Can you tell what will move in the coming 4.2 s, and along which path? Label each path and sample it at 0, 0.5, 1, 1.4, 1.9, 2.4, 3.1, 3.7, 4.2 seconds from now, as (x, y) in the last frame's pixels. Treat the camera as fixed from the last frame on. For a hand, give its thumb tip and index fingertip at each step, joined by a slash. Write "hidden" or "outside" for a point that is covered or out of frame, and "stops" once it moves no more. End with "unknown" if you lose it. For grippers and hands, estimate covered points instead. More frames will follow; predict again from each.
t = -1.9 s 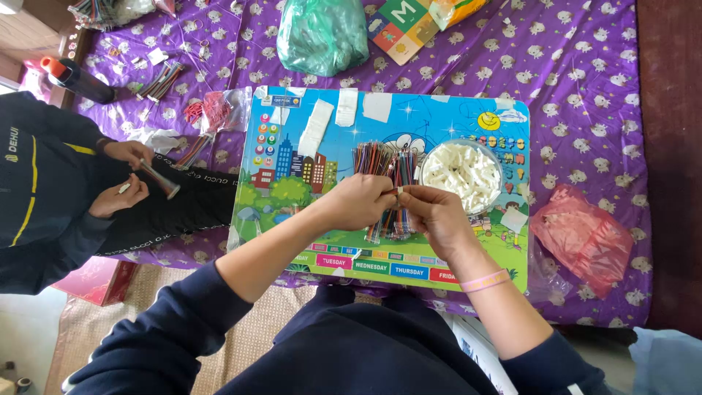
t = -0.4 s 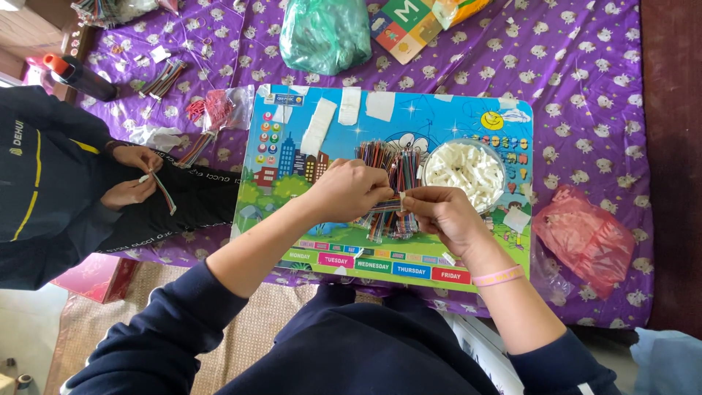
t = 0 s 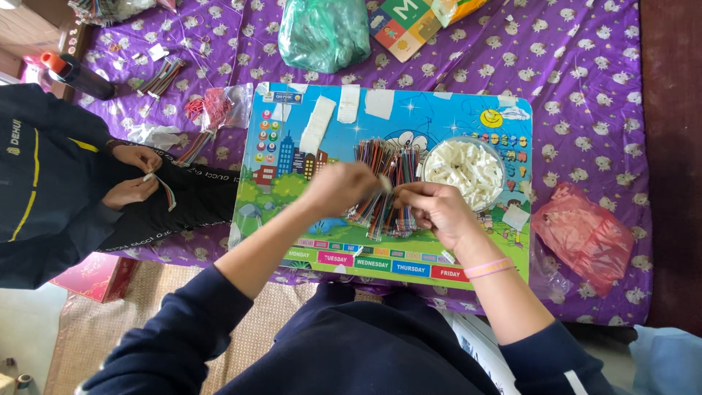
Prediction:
multicolored ribbon cable: (367, 203) (294, 179) stops
multicolored ribbon cable: hidden (372, 197) (377, 193) (399, 219) (391, 147) (376, 158) (379, 214) stops
left hand: (374, 180)/(368, 195) (364, 213)/(352, 217) (374, 193)/(363, 211) (365, 171)/(374, 191) (393, 193)/(401, 189) (391, 154)/(398, 163) (406, 172)/(406, 182) (409, 194)/(409, 194) (404, 189)/(407, 189)
right hand: (401, 196)/(396, 191) (398, 205)/(394, 214) (385, 208)/(373, 213) (393, 208)/(385, 220) (397, 203)/(389, 204) (391, 210)/(390, 210) (423, 166)/(415, 182) (412, 167)/(405, 180) (412, 169)/(406, 179)

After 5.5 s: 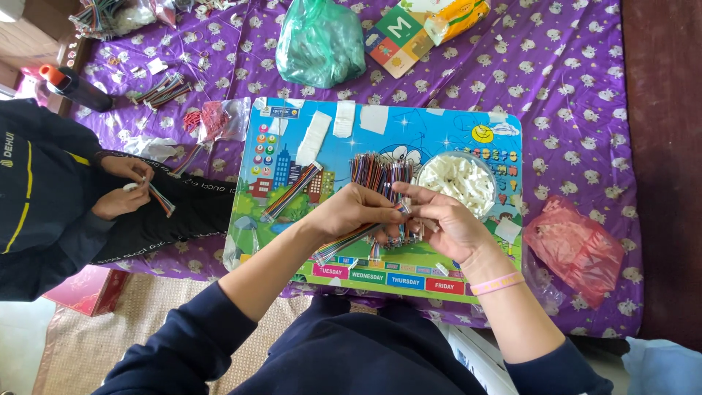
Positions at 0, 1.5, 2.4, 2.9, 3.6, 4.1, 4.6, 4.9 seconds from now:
multicolored ribbon cable: (356, 234) (345, 211) (343, 208) (342, 207) (341, 208) (339, 207) (338, 213) (338, 215)
left hand: (401, 219)/(403, 221) (392, 212)/(395, 215) (390, 214)/(390, 215) (388, 212)/(390, 213) (387, 212)/(389, 213) (386, 211)/(386, 211) (388, 215)/(388, 214) (389, 217)/(389, 219)
right hand: (413, 213)/(398, 191) (415, 201)/(406, 194) (411, 202)/(402, 196) (412, 202)/(405, 195) (407, 204)/(401, 197) (401, 201)/(397, 197) (401, 207)/(398, 200) (404, 208)/(400, 203)

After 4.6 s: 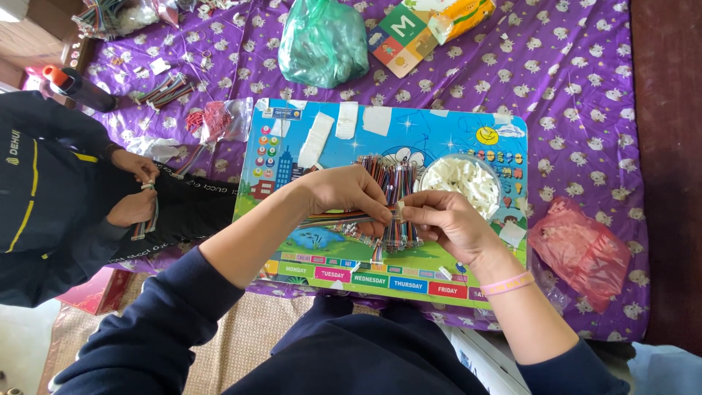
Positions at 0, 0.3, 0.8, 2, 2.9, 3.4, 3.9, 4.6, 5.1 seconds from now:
multicolored ribbon cable: (340, 218) (341, 220) (340, 225) (343, 236) (342, 233) (350, 230) (345, 224) (352, 220) (384, 217)
left hand: (390, 220)/(391, 220) (392, 223)/(391, 225) (389, 224)/(391, 226) (392, 235)/(391, 235) (391, 224)/(389, 229) (391, 220)/(392, 230) (385, 225)/(388, 233) (384, 202)/(383, 208) (390, 216)/(382, 224)
right hand: (404, 212)/(400, 205) (406, 213)/(403, 208) (405, 216)/(401, 211) (405, 224)/(401, 220) (400, 219)/(399, 212) (406, 215)/(406, 209) (399, 222)/(397, 214) (401, 214)/(401, 209) (405, 217)/(405, 212)

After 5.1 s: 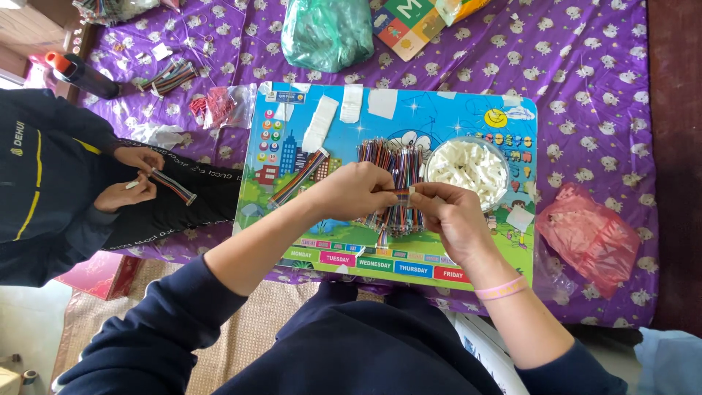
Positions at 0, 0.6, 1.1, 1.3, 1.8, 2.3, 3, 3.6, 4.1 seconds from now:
multicolored ribbon cable: (389, 194) (385, 198) (320, 169) (305, 193) stops
multicolored ribbon cable: hidden hidden hidden hidden (377, 184) (377, 163) (377, 175) (382, 221) (382, 222)
small white plastic connector: (411, 194) (406, 199) (330, 165) stops
left hand: (395, 197)/(387, 205) (397, 206)/(384, 210) (333, 179)/(322, 166) (372, 220)/(348, 227) (371, 197)/(369, 215) (394, 181)/(397, 191) (372, 123)/(381, 128) (414, 193)/(411, 196) (411, 192)/(408, 196)
right hand: (410, 198)/(411, 194) (405, 200)/(406, 193) (437, 182)/(425, 193) (411, 201)/(403, 208) (382, 213)/(377, 220) (387, 214)/(386, 215) (387, 226)/(384, 230) (416, 160)/(416, 186) (421, 165)/(423, 195)

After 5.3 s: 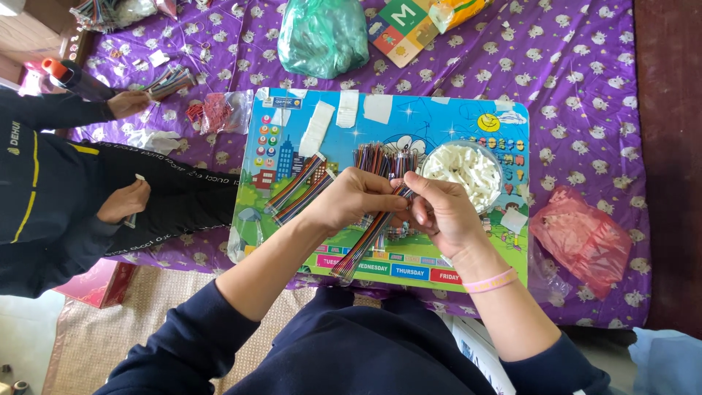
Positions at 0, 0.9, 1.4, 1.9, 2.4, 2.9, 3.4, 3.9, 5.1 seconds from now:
multicolored ribbon cable: (369, 236) (359, 234) (356, 218) (353, 217) (354, 218) (343, 214) (342, 211) (343, 209) (389, 212)
small white plastic connector: hidden hidden hidden hidden hidden (408, 201) (404, 200) (404, 202) (398, 212)
left hand: (408, 203)/(402, 207) (410, 203)/(408, 207) (404, 186)/(403, 193) (399, 189)/(400, 193) (402, 201)/(404, 206) (396, 213)/(396, 217) (391, 213)/(393, 215) (393, 215)/(393, 213) (388, 217)/(386, 231)
right hand: (407, 173)/(399, 197) (407, 170)/(402, 203) (412, 167)/(407, 200) (413, 192)/(404, 179) (404, 202)/(398, 196) (415, 203)/(406, 198) (412, 204)/(403, 195) (407, 205)/(401, 197) (397, 217)/(394, 209)

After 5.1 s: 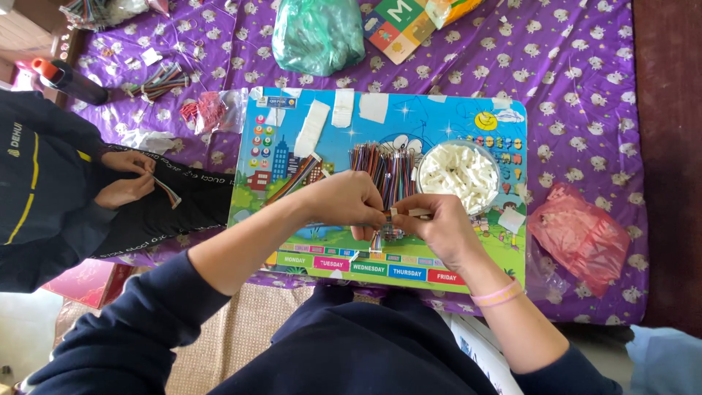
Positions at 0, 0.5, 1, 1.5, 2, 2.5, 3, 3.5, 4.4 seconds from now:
multicolored ribbon cable: (384, 216) (383, 198) (337, 200) (296, 201) (296, 201) (296, 201) hidden hidden hidden
multicolored ribbon cable: hidden hidden hidden hidden (368, 178) (371, 191) (363, 200) (361, 233) (367, 241)
small white plastic connector: (394, 214) (399, 197) (360, 186) (321, 175) (321, 175) (321, 175) hidden hidden hidden
left hand: (383, 221)/(382, 234) (391, 203)/(379, 210) (329, 178)/(328, 182) (364, 218)/(354, 221) (375, 209)/(376, 213) (381, 201)/(388, 203) (350, 145)/(362, 148) (398, 199)/(400, 201) (400, 206)/(403, 214)
right hand: (393, 220)/(390, 211) (398, 205)/(397, 197) (406, 202)/(403, 200) (392, 217)/(388, 217) (376, 217)/(373, 222) (385, 232)/(388, 236) (378, 247)/(373, 250) (398, 175)/(391, 177) (399, 179)/(395, 186)

